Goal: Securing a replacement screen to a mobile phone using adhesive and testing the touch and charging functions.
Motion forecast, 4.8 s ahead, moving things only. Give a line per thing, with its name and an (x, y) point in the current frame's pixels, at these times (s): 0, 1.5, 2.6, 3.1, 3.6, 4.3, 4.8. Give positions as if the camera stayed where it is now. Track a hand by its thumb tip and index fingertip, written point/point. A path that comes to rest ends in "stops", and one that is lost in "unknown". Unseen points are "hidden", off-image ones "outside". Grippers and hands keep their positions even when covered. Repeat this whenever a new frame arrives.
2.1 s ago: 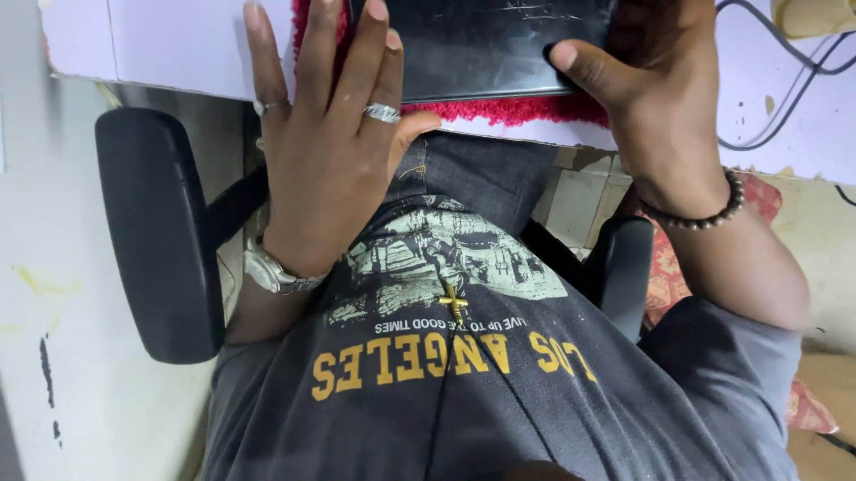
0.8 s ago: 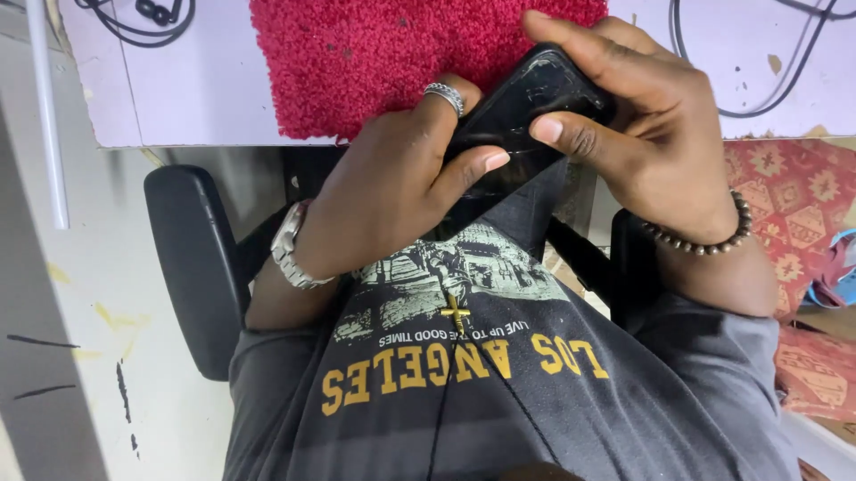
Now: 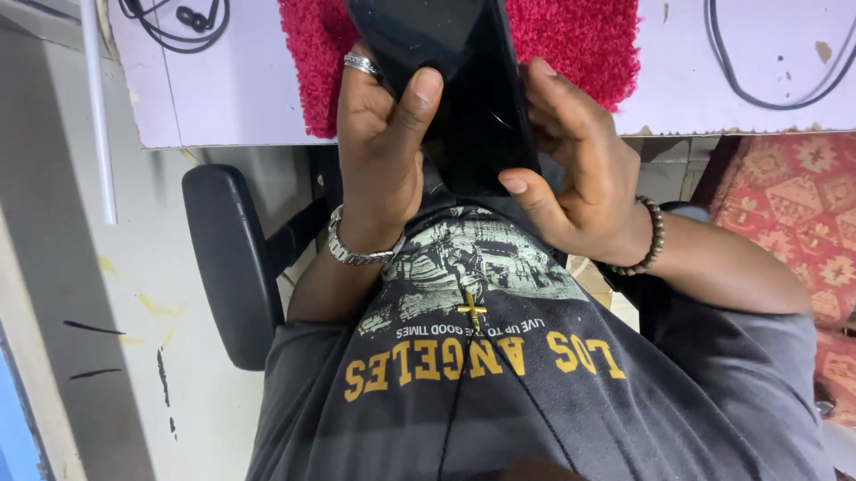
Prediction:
black Nokia smartphone: (455, 73) (465, 56) (469, 64) (469, 58) (467, 55) (465, 61) (460, 64)
left hand: (431, 75)/(414, 33) (454, 66)/(431, 39) (456, 65)/(433, 38) (456, 63)/(435, 41) (454, 63)/(433, 42) (456, 64)/(433, 40) (446, 70)/(421, 40)
right hand: (510, 176)/(547, 75) (546, 127)/(547, 53) (544, 126)/(545, 49) (544, 124)/(545, 48) (543, 124)/(541, 49) (542, 123)/(541, 49) (538, 130)/(547, 36)

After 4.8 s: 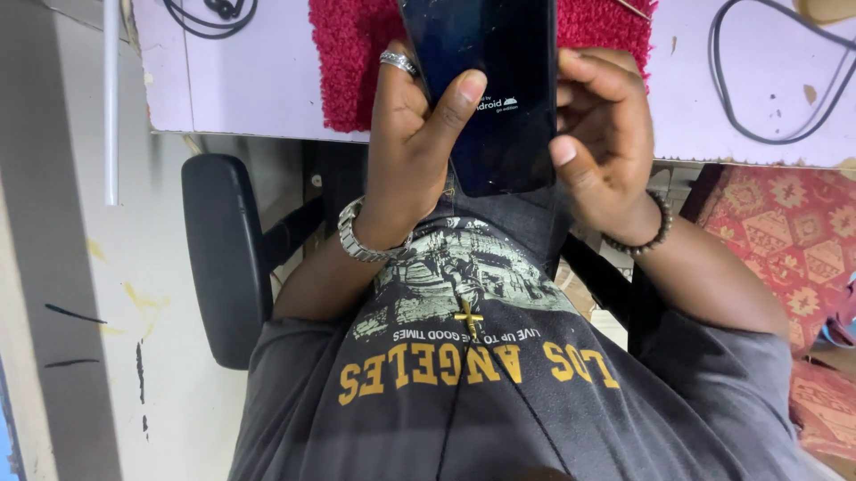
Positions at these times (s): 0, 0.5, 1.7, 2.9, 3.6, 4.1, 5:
black Nokia smartphone: (490, 73) (498, 109) (515, 121) (522, 103) (521, 98) (490, 118) (489, 107)
left hand: (478, 78)/(453, 47) (485, 126)/(451, 89) (499, 104)/(480, 31) (508, 109)/(474, 27) (502, 146)/(494, 113) (492, 115)/(463, 53) (487, 157)/(445, 99)
right hand: (561, 142)/(574, 54) (508, 180)/(519, 106) (510, 195)/(499, 137) (514, 174)/(506, 132) (515, 168)/(506, 123) (499, 194)/(491, 167) (499, 189)/(497, 171)

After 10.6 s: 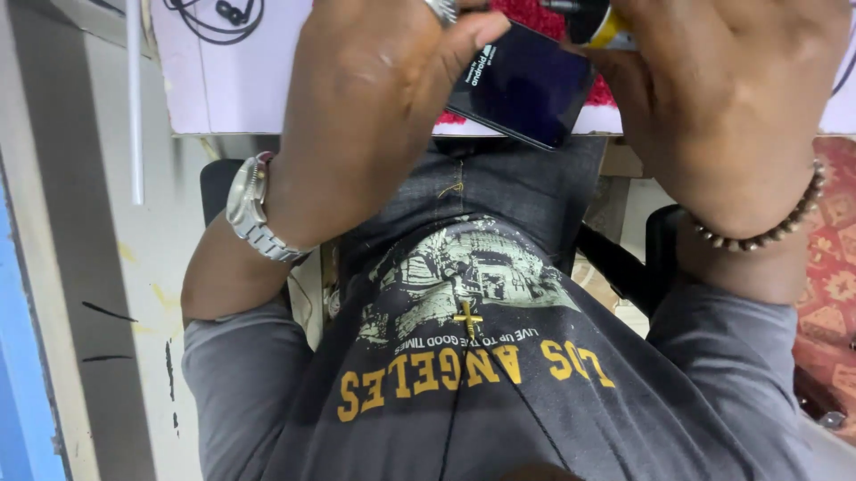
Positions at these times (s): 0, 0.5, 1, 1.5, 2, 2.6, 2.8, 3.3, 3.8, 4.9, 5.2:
yellow and white glue tube: (609, 24) (606, 41) (606, 40) (605, 45) (596, 51) (587, 58) (584, 58) (578, 65) (576, 69) (570, 75) (483, 127)
left hand: (495, 22)/(404, 82) (521, 35)/outside (523, 47)/(542, 2) (497, 43)/(543, 12) (520, 39)/(537, 11) (502, 47)/(524, 37) (488, 43)/(530, 18) (488, 53)/(522, 29) (485, 45)/(523, 31) outside (438, 40)/(488, 26)
right hand: (617, 24)/(628, 7) (653, 4)/outside outside outside outside (556, 50)/outside (579, 31)/outside (567, 39)/outside (584, 24)/outside (506, 105)/outside (453, 204)/(456, 48)

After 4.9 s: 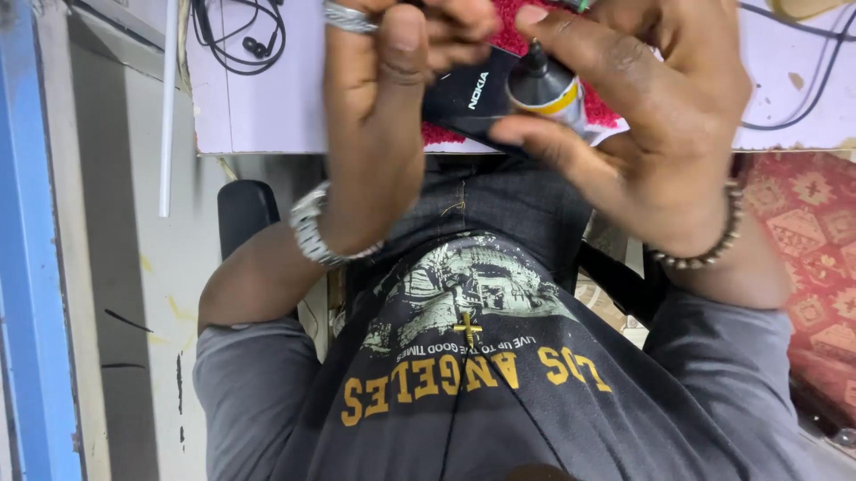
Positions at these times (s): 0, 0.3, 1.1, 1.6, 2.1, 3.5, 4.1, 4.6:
yellow and white glue tube: (548, 96) (474, 142) (473, 168) (476, 82) (477, 95) (472, 87) (408, 101) (390, 67)
black glue cap with pin: hidden hidden hidden outside (583, 31) (578, 35) hidden hidden
left hand: (406, 23)/(441, 4) (431, 67)/(475, 56) (533, 92)/(502, 137) (530, 70)/(533, 26) (525, 83)/(535, 67) (515, 74)/(537, 63) (536, 110)/(544, 76) (531, 90)/(512, 28)
right hand: (494, 122)/(542, 17) (449, 212)/(452, 76) (527, 97)/(525, 59) outside (594, 42)/(589, 14) (591, 48)/(582, 19) (548, 118)/(600, 151) (515, 124)/(542, 110)

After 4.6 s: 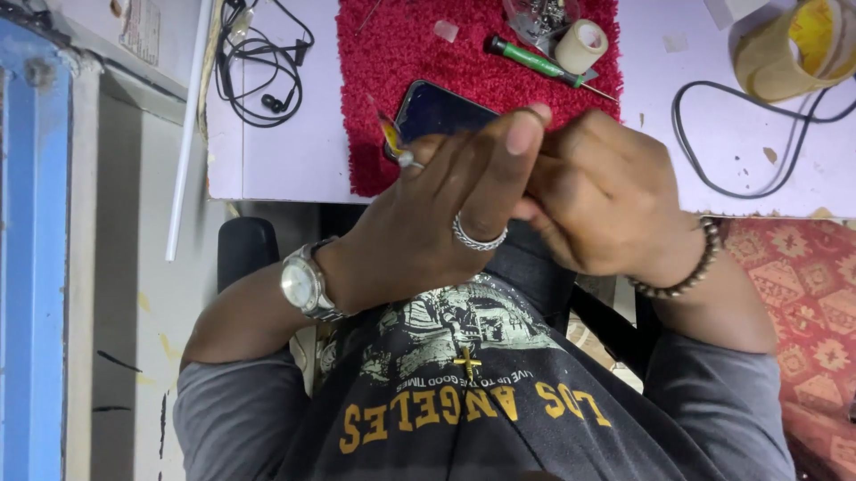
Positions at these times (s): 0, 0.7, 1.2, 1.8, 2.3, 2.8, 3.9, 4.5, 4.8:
black Nokia smartphone: (452, 120) (452, 120) (452, 120) (488, 124) (483, 81) (429, 68) (447, 56) (466, 68) (465, 76)
yellow and white glue tube: (404, 154) (501, 196) hidden hidden hidden hidden hidden hidden hidden
left hand: (531, 171)/(519, 140) (508, 164)/(511, 123) (466, 121)/(441, 39) (429, 111)/(426, 83) (443, 150)/(395, 96) (445, 111)/(427, 74) (457, 131)/(438, 87) (452, 135)/(438, 89) (442, 124)/(442, 96)
right hand: (516, 201)/(540, 187) (558, 194)/(581, 209) (748, 92)/(707, 87) (501, 200)/(529, 89) (479, 196)/(540, 54) (499, 125)/(503, 74) (485, 152)/(473, 111) (515, 129)/(476, 132) (511, 135)/(505, 148)

